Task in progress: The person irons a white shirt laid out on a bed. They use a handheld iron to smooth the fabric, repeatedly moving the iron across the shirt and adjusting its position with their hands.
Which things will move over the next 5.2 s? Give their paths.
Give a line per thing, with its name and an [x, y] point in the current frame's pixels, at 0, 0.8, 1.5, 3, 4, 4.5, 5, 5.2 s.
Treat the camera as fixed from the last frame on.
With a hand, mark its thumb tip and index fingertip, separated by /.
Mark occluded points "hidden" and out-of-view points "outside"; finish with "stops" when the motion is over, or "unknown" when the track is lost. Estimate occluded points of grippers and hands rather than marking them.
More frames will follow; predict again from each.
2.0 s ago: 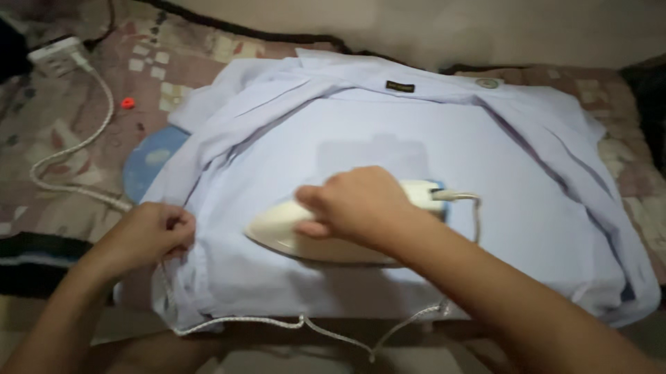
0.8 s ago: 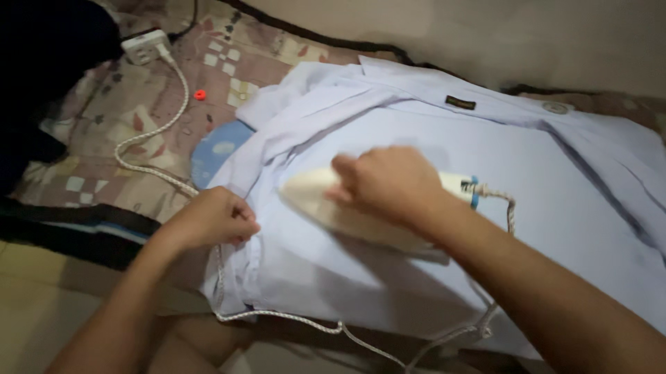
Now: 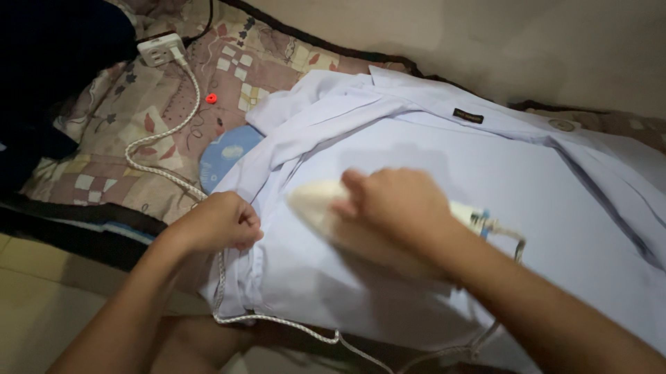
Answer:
white and blue clothes iron: [387, 229] [453, 259] [531, 277] [589, 281] outside outside outside outside
white collared shirt: [437, 223] [432, 217] [455, 211] [466, 217] stops
left hand: [257, 235]/[251, 241] [258, 237]/[248, 242] [282, 180]/[277, 173] [350, 213]/[346, 171] stops
right hand: [338, 205]/[362, 196] [405, 244]/[421, 228] [481, 253]/[491, 223] [574, 227]/[583, 193] outside outside outside outside

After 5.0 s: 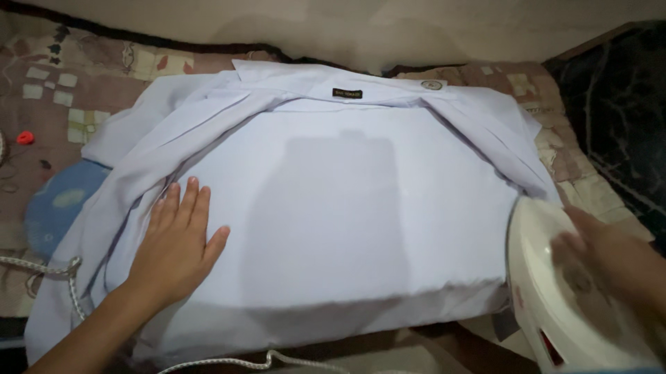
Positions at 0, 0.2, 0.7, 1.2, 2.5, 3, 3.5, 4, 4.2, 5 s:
white and blue clothes iron: [567, 289] [581, 301] [506, 230] [480, 223] [329, 205] [406, 219] [325, 212] [422, 199] [314, 192] [459, 190]
left hand: [223, 232]/[201, 188] [222, 230]/[198, 187] [215, 235]/[193, 192] [208, 241]/[188, 207] [209, 284]/[157, 219] [208, 282]/[155, 217] [205, 285]/[155, 215] stops
right hand: [563, 235]/[569, 218] [572, 251]/[580, 231] [487, 179]/[494, 155] [437, 190]/[455, 163] [267, 201]/[317, 198] [344, 197]/[383, 202] [260, 203]/[308, 197] [364, 175]/[400, 180] [245, 183]/[299, 180] [417, 157]/[450, 165]

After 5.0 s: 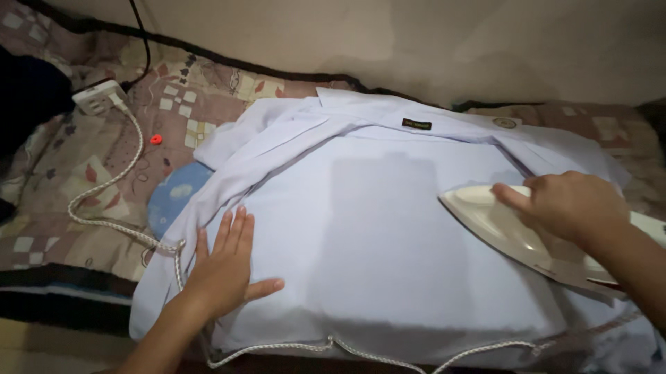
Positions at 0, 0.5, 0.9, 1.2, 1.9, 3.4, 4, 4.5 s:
white and blue clothes iron: [541, 234] [383, 199] [454, 201] [543, 220] [414, 227] [507, 275] [484, 258] [286, 136]
white collared shirt: [395, 229] [395, 229] [395, 229] [395, 229] [401, 233] [388, 236] [382, 239] [382, 239]
left hand: [281, 286]/[245, 214] [278, 289]/[242, 220] [294, 262]/[253, 222] [282, 249]/[249, 218] [224, 207]/[221, 210] [172, 212]/[164, 214] [239, 301]/[213, 322] [197, 294]/[185, 269]
right hand: [496, 195]/[531, 207] [325, 172]/[365, 176] [397, 167]/[434, 178] [496, 176]/[522, 188] [351, 205]/[390, 205] [445, 243]/[475, 245] [434, 222]/[474, 238] [292, 111]/[301, 121]

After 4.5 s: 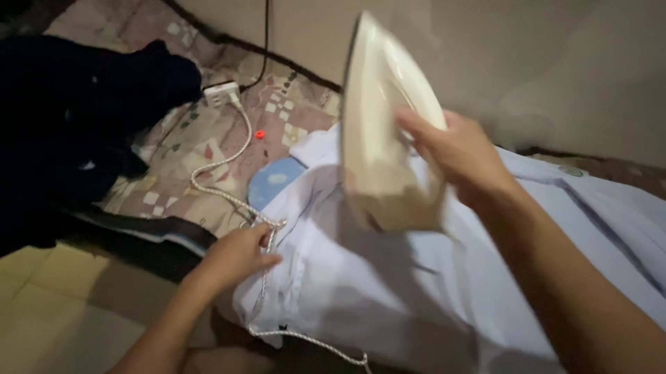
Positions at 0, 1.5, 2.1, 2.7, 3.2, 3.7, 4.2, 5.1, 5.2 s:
white and blue clothes iron: [391, 135] [228, 107] [209, 115] [182, 123] [190, 134] [222, 127] stops
left hand: [279, 256]/[270, 234] [99, 172]/[46, 142] [70, 165]/[43, 141] [49, 169]/[43, 148] [49, 167]/[52, 149] [48, 169]/[48, 149] [67, 163]/[77, 150] [377, 251]/[371, 216] [379, 239]/[372, 205]
right hand: [405, 115]/[405, 126] [236, 145]/[248, 122] [202, 184]/[211, 145] [196, 191]/[205, 158] [224, 201]/[220, 170] [219, 190]/[244, 159] [357, 246]/[372, 214] [607, 297]/[640, 278] [608, 283]/[637, 266]

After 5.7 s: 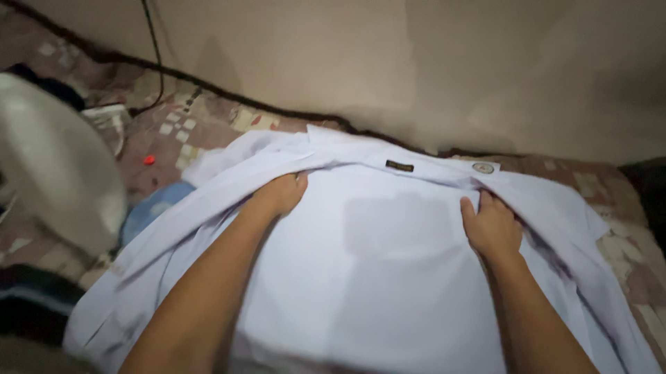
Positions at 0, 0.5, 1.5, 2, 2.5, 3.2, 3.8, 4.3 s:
white and blue clothes iron: [57, 166] [57, 166] [57, 166] [249, 158] [187, 123] [437, 290] outside [536, 358]
white collared shirt: [380, 265] [407, 208] [384, 259] [382, 252] stops
left hand: [308, 175]/[302, 160] [316, 79]/[311, 75] [325, 256]/[327, 224] [282, 197]/[275, 175] [204, 167]/[200, 143] [479, 301]/[496, 305] [393, 220]/[387, 196] [299, 187]/[296, 170]
right hand: [466, 202]/[482, 191] [505, 151]/[519, 147] [497, 244]/[500, 223] [491, 272]/[490, 250] [489, 271]/[500, 248] [463, 347]/[474, 277] outside/[613, 353] [527, 322]/[530, 272]

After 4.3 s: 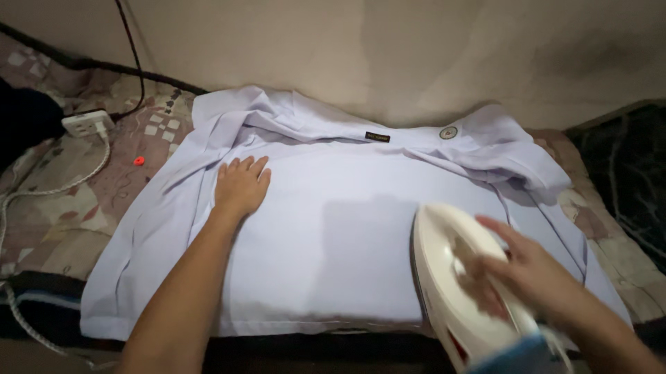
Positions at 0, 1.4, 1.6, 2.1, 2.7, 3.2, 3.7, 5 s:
white and blue clothes iron: [479, 291] [507, 243] [490, 220] [494, 239] [491, 245] [476, 240] [313, 221] [458, 236]
left hand: [267, 171]/[264, 156] [272, 173]/[268, 158] [270, 172]/[266, 156] [271, 188]/[265, 163] [236, 210]/[224, 181] [239, 211]/[228, 181] [227, 213]/[226, 186] [223, 222]/[221, 195]
right hand: [474, 266]/[477, 226] [522, 213]/[525, 207] [501, 181]/[503, 176] [505, 200]/[504, 203] [502, 201]/[508, 195] [478, 203]/[481, 206] [306, 187]/[320, 175] [457, 209]/[489, 198]

